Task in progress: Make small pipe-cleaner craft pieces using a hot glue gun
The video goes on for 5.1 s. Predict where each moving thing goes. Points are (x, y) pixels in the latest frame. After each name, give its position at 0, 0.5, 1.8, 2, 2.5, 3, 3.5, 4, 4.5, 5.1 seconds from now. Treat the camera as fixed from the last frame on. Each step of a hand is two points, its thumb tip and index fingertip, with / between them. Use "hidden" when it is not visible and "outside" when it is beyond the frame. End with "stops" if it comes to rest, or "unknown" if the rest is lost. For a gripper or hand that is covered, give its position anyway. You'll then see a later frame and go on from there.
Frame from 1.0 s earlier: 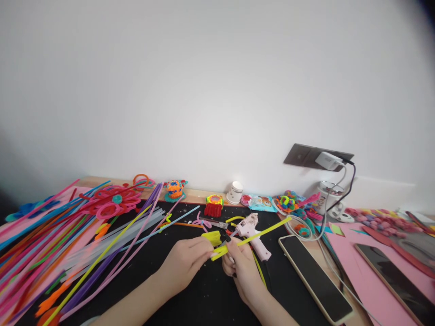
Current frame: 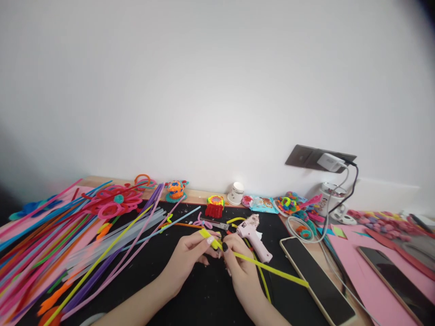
yellow pipe cleaner: (238, 256) (228, 259) (220, 261) (216, 272) (230, 246) (230, 248) (229, 248) (227, 254) (225, 256) (216, 272)
left hand: (214, 238)/(221, 242) (215, 240)/(219, 235) (221, 295)/(217, 303) (216, 315)/(214, 318) (219, 266)/(218, 271) (216, 255)/(213, 264) (213, 252)/(214, 259) (217, 253)/(219, 270) (224, 273)/(218, 282) (225, 279)/(225, 299)
right hand: (225, 244)/(225, 263) (215, 250)/(205, 259) (215, 256)/(225, 277) (209, 272)/(222, 292) (225, 240)/(235, 261) (227, 240)/(228, 262) (226, 240)/(228, 262) (221, 247)/(226, 269) (226, 243)/(233, 265) (215, 258)/(225, 278)

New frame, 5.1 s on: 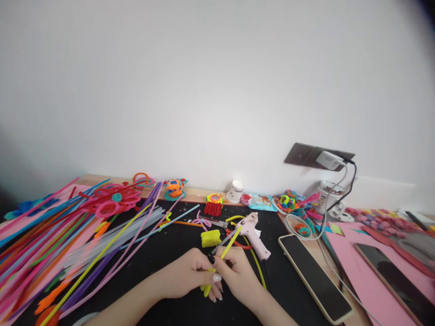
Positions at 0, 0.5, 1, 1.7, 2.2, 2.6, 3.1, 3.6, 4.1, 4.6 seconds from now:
yellow pipe cleaner: (214, 270) (213, 248) (210, 248) (211, 244) (209, 247) (215, 247) (217, 257) (217, 259) (218, 243) (204, 237)
left hand: (223, 277)/(224, 296) (215, 241)/(221, 251) (209, 231)/(214, 237) (209, 231)/(218, 235) (209, 232)/(214, 234) (207, 234)/(219, 236) (208, 246)/(214, 254) (209, 251)/(211, 261) (204, 236)/(216, 238) (209, 233)/(218, 237)
right hand: (213, 256)/(224, 276) (226, 244)/(237, 264) (212, 253)/(224, 271) (220, 244)/(226, 260) (212, 252)/(210, 272) (221, 242)/(225, 262) (224, 243)/(233, 266) (222, 246)/(233, 267) (226, 240)/(230, 263) (222, 245)/(225, 266)

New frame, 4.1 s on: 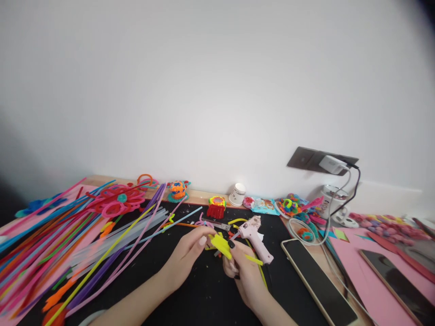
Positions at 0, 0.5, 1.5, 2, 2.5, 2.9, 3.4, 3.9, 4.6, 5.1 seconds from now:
yellow pipe cleaner: (222, 245) (208, 239) (204, 238) (216, 262) (212, 291) (217, 265) (221, 252) (221, 250) (215, 255) (208, 231)
left hand: (209, 238)/(219, 240) (213, 235)/(222, 240) (217, 238)/(218, 250) (228, 279)/(223, 294) (217, 324)/outside (224, 283)/(217, 294) (220, 260)/(216, 272) (216, 255)/(217, 269) (223, 261)/(218, 270) (211, 235)/(209, 249)
right hand: (230, 243)/(234, 266) (225, 247)/(228, 268) (223, 246)/(226, 264) (221, 248)/(229, 267) (213, 281)/(223, 296) (221, 250)/(233, 273) (229, 241)/(237, 263) (229, 241)/(236, 263) (226, 245)/(231, 261) (257, 245)/(257, 233)

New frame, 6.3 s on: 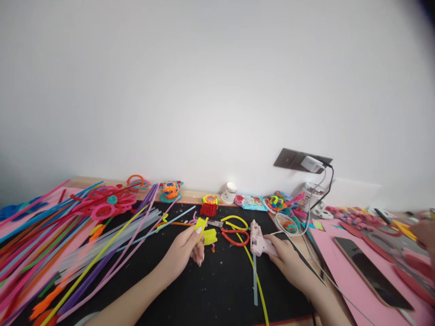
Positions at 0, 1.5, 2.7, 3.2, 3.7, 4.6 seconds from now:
yellow pipe cleaner: (201, 225) (185, 215) (200, 225) (197, 222) (201, 225) (202, 226)
pink hot glue gun: (259, 242) (253, 226) stops
scissors with red and yellow handles: (225, 226) (240, 219) (232, 234) stops
left hand: (204, 228)/(202, 242) (191, 216)/(193, 229) (204, 228)/(203, 242) (202, 226)/(200, 239) (205, 228)/(203, 242) (206, 228)/(202, 243)
right hand: (273, 254)/(262, 239) (262, 223)/(256, 222) (230, 244)/(241, 251) (236, 248)/(245, 247) (229, 248)/(244, 251) (231, 248)/(248, 250)

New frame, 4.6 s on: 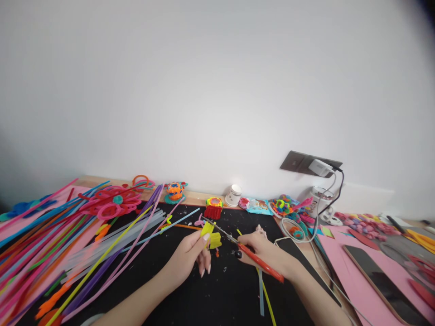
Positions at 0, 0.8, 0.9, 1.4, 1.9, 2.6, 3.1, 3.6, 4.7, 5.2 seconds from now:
yellow pipe cleaner: (207, 230) (207, 230) (207, 230) (207, 230) (206, 230) (211, 238) stops
scissors with red and yellow handles: (239, 244) (239, 244) (239, 244) (239, 244) (240, 246) (243, 243) (245, 250) (245, 251) (245, 252) (245, 236)
left hand: (212, 233)/(208, 248) (212, 233)/(208, 248) (212, 233)/(208, 248) (212, 233)/(207, 248) (211, 232)/(206, 248) (215, 239)/(210, 253) (213, 243)/(209, 257) (214, 243)/(210, 258) (217, 247)/(210, 263) (215, 242)/(212, 256)
right hand: (237, 254)/(255, 257) (238, 259)/(250, 259) (238, 259)/(251, 259) (239, 257)/(252, 257) (238, 257)/(254, 257) (244, 259)/(254, 254) (244, 268)/(258, 261) (244, 268)/(259, 260) (243, 267)/(259, 259) (241, 244)/(258, 247)

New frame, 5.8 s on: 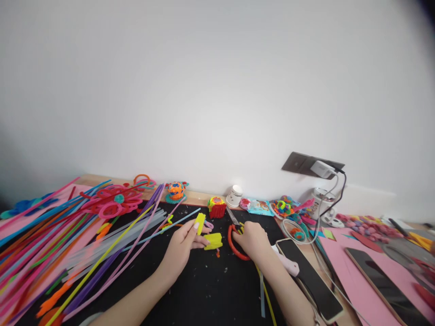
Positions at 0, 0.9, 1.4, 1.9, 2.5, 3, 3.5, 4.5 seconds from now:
yellow pipe cleaner: (200, 223) (198, 220) (199, 221) (201, 224) (199, 221) (198, 222) (202, 245) (204, 227)
folded yellow pipe-cleaner block: (213, 241) (213, 241) (213, 241) (213, 241) (213, 241) (218, 233) (230, 235) (214, 223)
pink hot glue gun: (286, 262) (286, 262) (286, 262) (286, 262) (286, 262) (286, 262) (286, 262) (268, 249)
scissors with red and yellow handles: (237, 229) (243, 230) (250, 234) (234, 230) (228, 233) (226, 251) stops
left hand: (203, 223)/(207, 225) (198, 222)/(201, 215) (198, 223)/(201, 215) (201, 225)/(201, 223) (199, 222)/(191, 224) (195, 227)/(193, 228) (210, 245)/(213, 223) (209, 229)/(207, 214)
right hand: (236, 230)/(243, 235) (244, 230)/(250, 236) (248, 231)/(256, 241) (236, 234)/(241, 230) (226, 235)/(225, 230) (224, 239)/(217, 225) (231, 241)/(229, 227) (280, 260)/(272, 246)

